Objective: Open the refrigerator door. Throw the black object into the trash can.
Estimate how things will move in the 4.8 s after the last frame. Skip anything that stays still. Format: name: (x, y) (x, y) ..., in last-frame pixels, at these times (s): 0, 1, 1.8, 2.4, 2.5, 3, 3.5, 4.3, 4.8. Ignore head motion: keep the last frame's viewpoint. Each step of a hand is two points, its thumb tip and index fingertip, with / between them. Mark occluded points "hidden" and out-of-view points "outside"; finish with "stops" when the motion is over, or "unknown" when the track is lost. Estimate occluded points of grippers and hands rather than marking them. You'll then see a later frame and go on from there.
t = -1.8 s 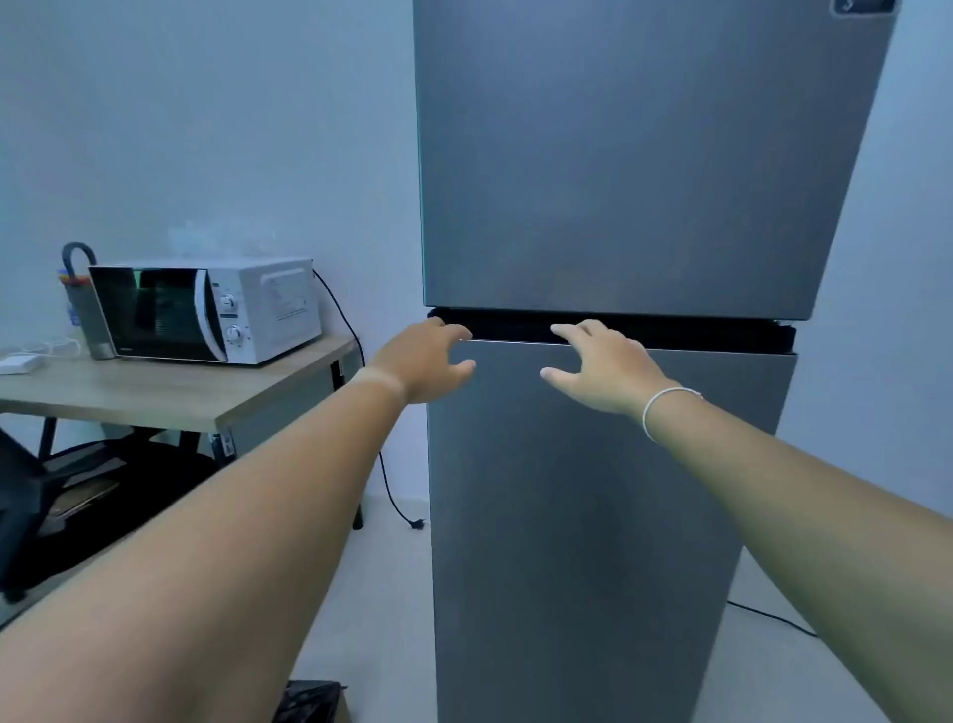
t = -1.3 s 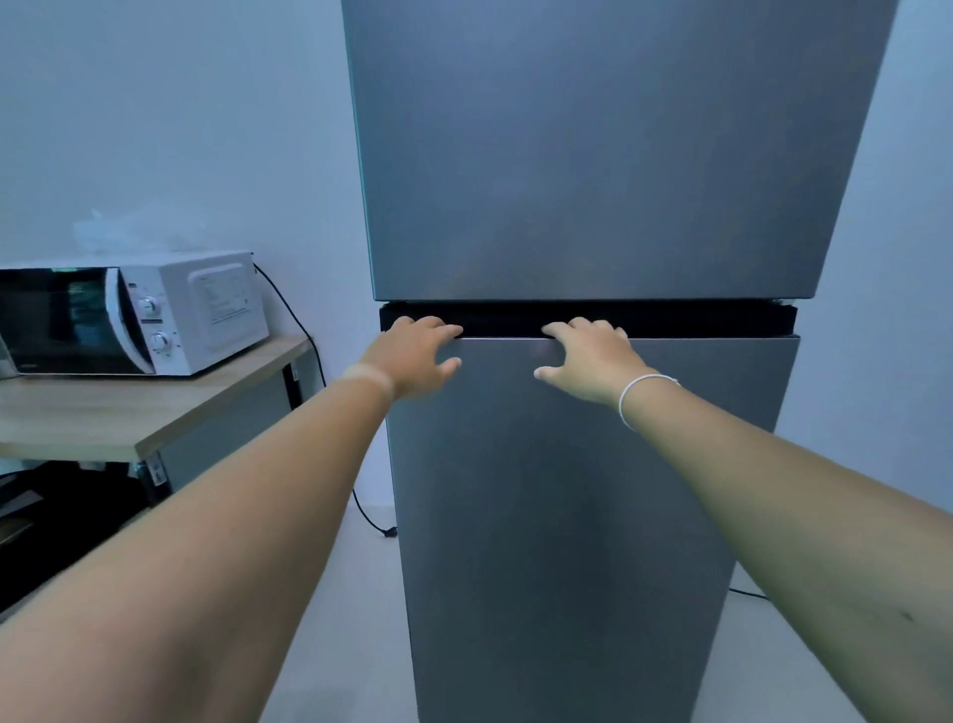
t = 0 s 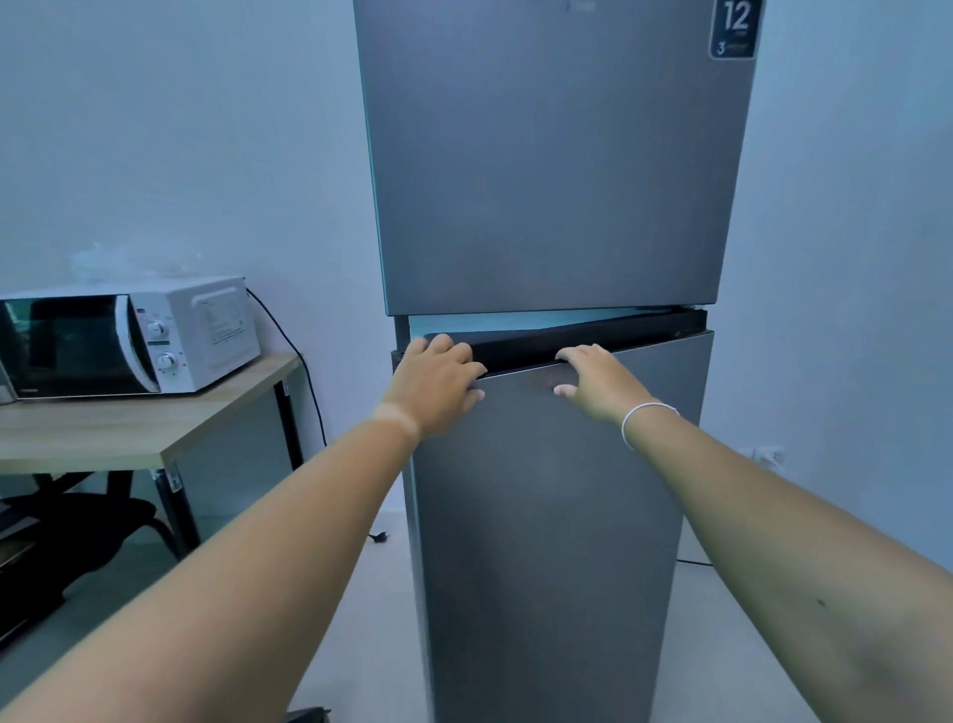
gray lower refrigerator door: (551, 522) (632, 671) (762, 707) (802, 687) (808, 694) (822, 610) stops
left hand: (485, 380)/(482, 364) (772, 467)/(717, 470) outside outside outside outside/(925, 473) (616, 559)/(603, 505) (520, 533)/(515, 503) (483, 500)/(481, 473)
right hand: (558, 384)/(559, 358) (757, 546)/(749, 475) outside outside outside outside (718, 643)/(722, 566) (571, 551)/(582, 508) (528, 499)/(541, 461)

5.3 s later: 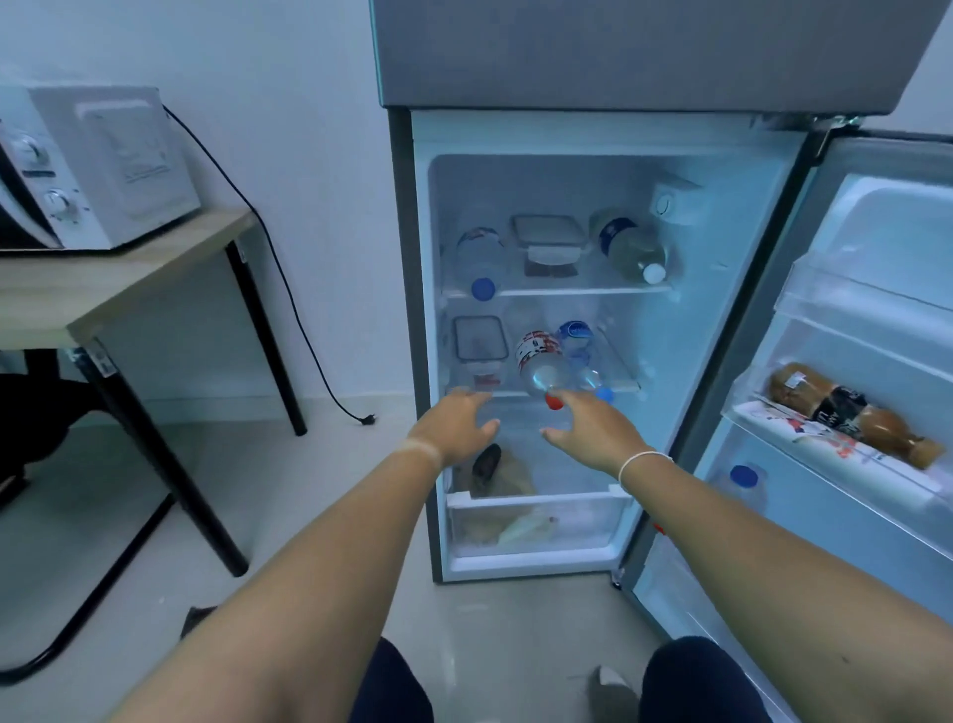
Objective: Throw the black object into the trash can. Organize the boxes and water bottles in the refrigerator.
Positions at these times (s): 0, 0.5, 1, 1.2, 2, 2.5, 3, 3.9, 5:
black oblong object: (485, 464) (485, 464) (487, 460) (486, 464) (492, 472) (468, 490) (331, 569) (262, 656) hidden
left hand: (499, 418)/(490, 388) (492, 459)/(484, 447) (485, 477)/(482, 478) (483, 474)/(476, 466) (486, 482)/(486, 476) (456, 495)/(459, 488) (311, 574)/(313, 564) (227, 615)/(230, 614) (493, 428)/(490, 425)
right hand: (541, 428)/(549, 391) (529, 461)/(536, 442) (508, 464)/(510, 447) (501, 458)/(506, 443) (501, 455)/(497, 450) (486, 479)/(485, 471) (358, 552)/(355, 547) (293, 587)/(287, 587) (559, 448)/(556, 441)

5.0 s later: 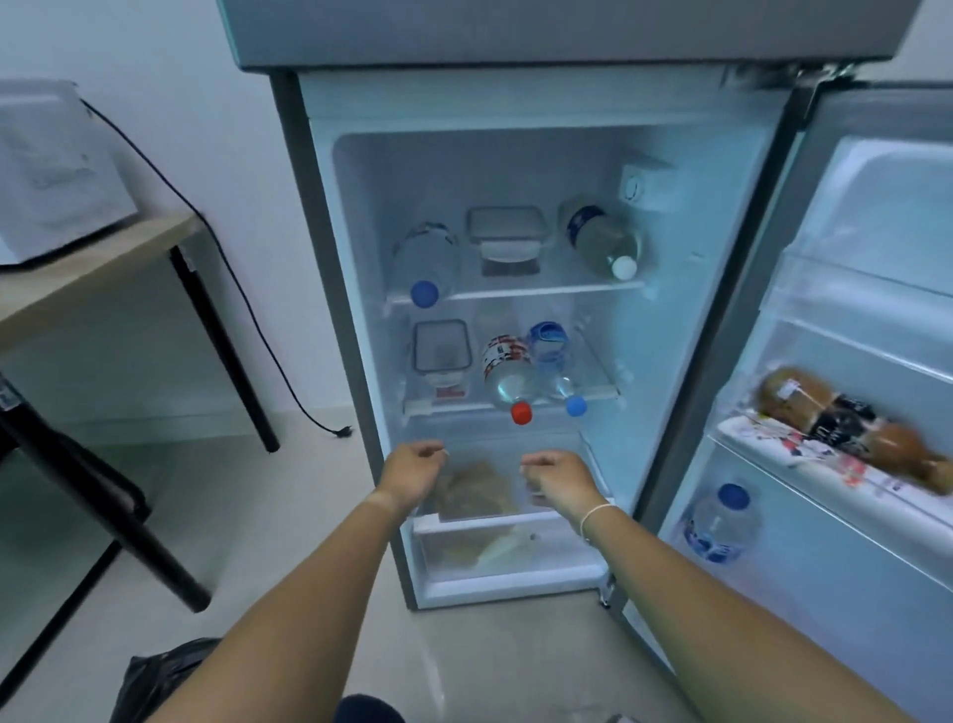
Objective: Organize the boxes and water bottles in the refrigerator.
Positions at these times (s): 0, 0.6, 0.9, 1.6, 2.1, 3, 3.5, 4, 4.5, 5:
clear lidded food box: (506, 239) (506, 239) (506, 239) (506, 239) (506, 239) (510, 237) (516, 239) (525, 234) (532, 291) (505, 376)
left hand: (443, 453)/(443, 448) (473, 369)/(471, 365) (465, 324)/(461, 317) (454, 304)/(452, 297) (471, 314)/(465, 310) (499, 231)/(478, 246) (499, 227)/(462, 244) (508, 234)/(485, 251) (508, 293)/(485, 303) (477, 379)/(455, 383)
right hand: (520, 472)/(515, 467) (564, 386)/(554, 377) (553, 341)/(544, 332) (538, 324)/(536, 319) (540, 318)/(540, 315) (534, 220)/(537, 247) (545, 230)/(545, 251) (561, 228)/(551, 241) (569, 285)/(558, 293) (537, 377)/(532, 379)

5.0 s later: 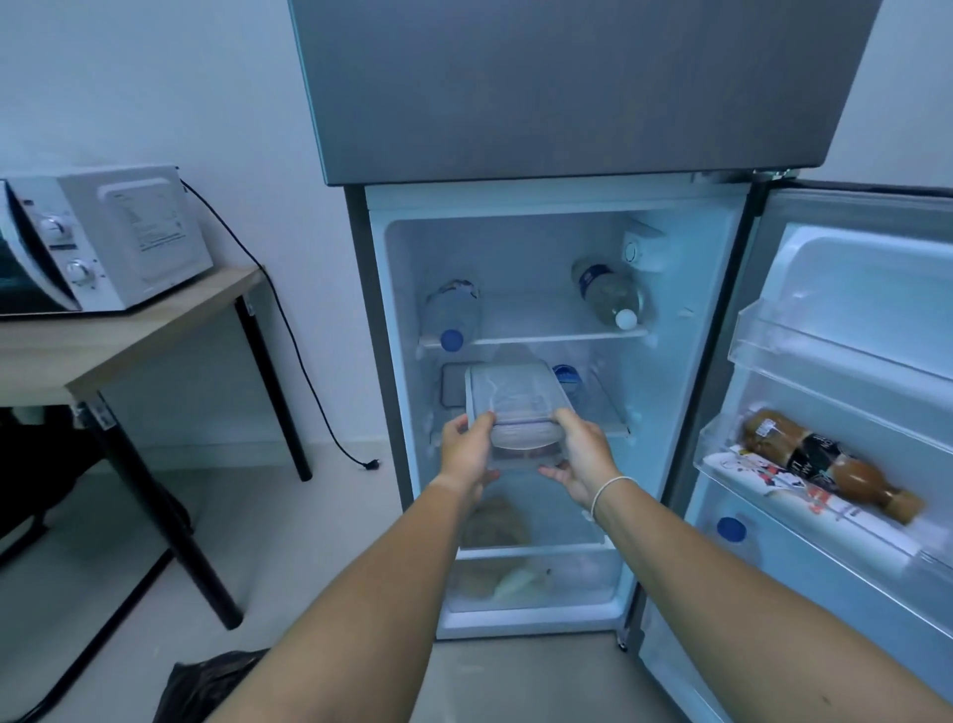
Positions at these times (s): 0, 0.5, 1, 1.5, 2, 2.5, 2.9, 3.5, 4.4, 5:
clear lidded food box: (518, 411) (488, 414) (475, 401) (471, 379) (471, 370) (473, 362) (473, 359) (465, 358) stops
left hand: (493, 412)/(475, 416) (470, 415)/(452, 421) (451, 412)/(436, 417) (450, 384)/(435, 388) (456, 382)/(444, 382) (461, 372)/(442, 374) (454, 380)/(447, 374) (456, 399)/(445, 383) (461, 405)/(455, 389) (509, 415)/(496, 406)
right hand: (544, 412)/(541, 414) (514, 422)/(517, 425) (498, 415)/(503, 416) (492, 384)/(500, 389) (490, 371)/(488, 392) (491, 371)/(498, 375) (494, 377)/(493, 381) (494, 394)/(499, 379) (495, 400)/(496, 385) (560, 408)/(563, 392)

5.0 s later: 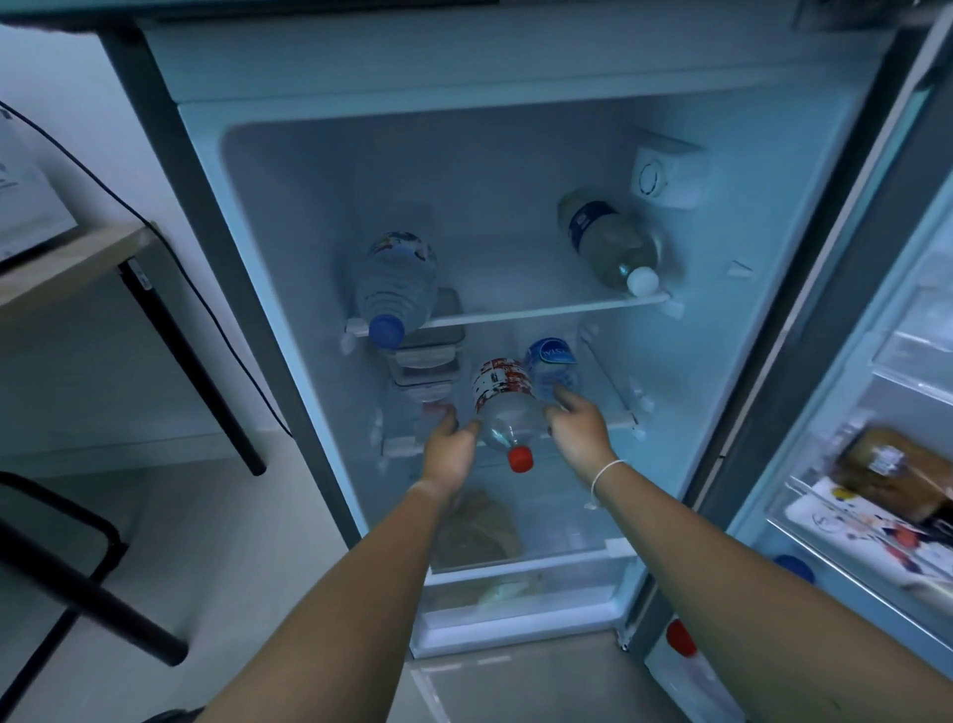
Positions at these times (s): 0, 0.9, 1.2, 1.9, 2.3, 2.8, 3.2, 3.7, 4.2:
red-capped bottle with red and white label: (508, 405) (510, 406) (505, 404) (494, 416) (489, 460) (478, 519) (461, 609) (445, 583) (496, 395)
blue-capped bottle with blue label: (555, 376) (561, 386) (558, 384) (562, 397) (576, 416) (615, 462) (641, 490) (676, 462) (667, 318)
left hand: (480, 424)/(464, 407) (536, 439)/(522, 436) (539, 444)/(519, 442) (518, 470)/(509, 468) (507, 524)/(499, 523) (500, 597)/(490, 606) (496, 693)/outside (508, 671)/outside (541, 470)/(523, 480)
right hand: (550, 412)/(554, 385) (579, 439)/(601, 422) (568, 432)/(599, 420) (568, 461)/(570, 463) (591, 482)/(594, 485) (638, 541)/(649, 554) (684, 587)/(708, 617) (749, 612)/(790, 650) (716, 428)/(740, 435)

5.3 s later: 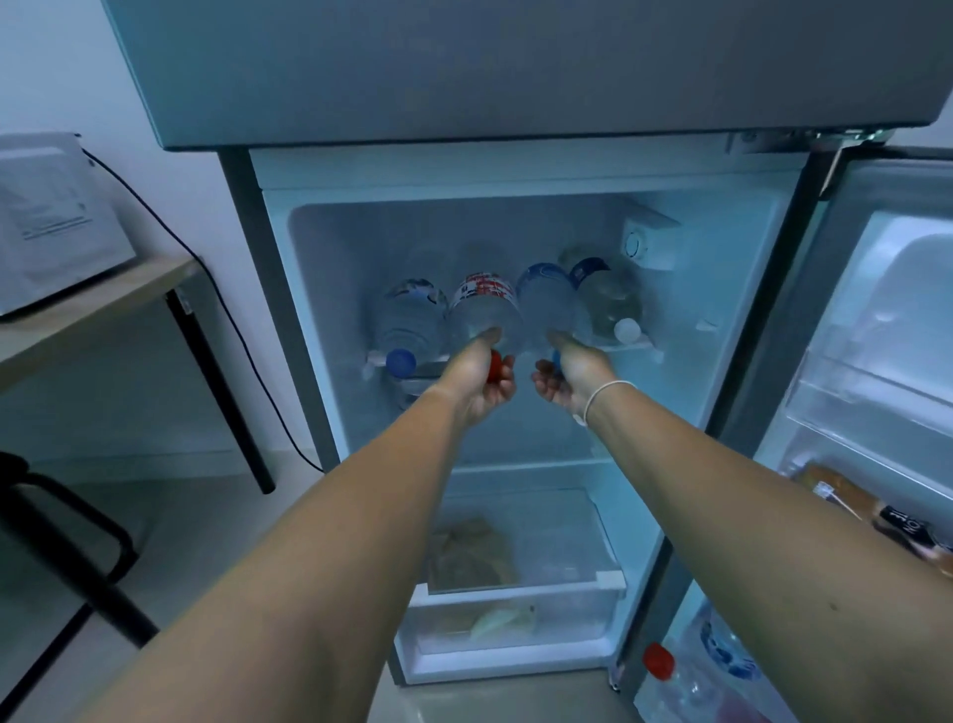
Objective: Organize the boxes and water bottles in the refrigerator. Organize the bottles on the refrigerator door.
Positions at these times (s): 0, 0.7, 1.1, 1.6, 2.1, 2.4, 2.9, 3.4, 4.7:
brown bottle with black label: (886, 517) (886, 517) (886, 517) (886, 517) (886, 517) (886, 517) (864, 522) (881, 526) outside
left hand: (501, 333)/(506, 352) (507, 325)/(513, 348) (540, 352)/(539, 368) (627, 456)/(604, 455) (803, 582)/(779, 576) outside outside outside outside
right hand: (545, 331)/(544, 349) (554, 325)/(551, 350) (589, 368)/(578, 390) (690, 488)/(680, 504) (899, 628)/(858, 603) outside outside outside outside

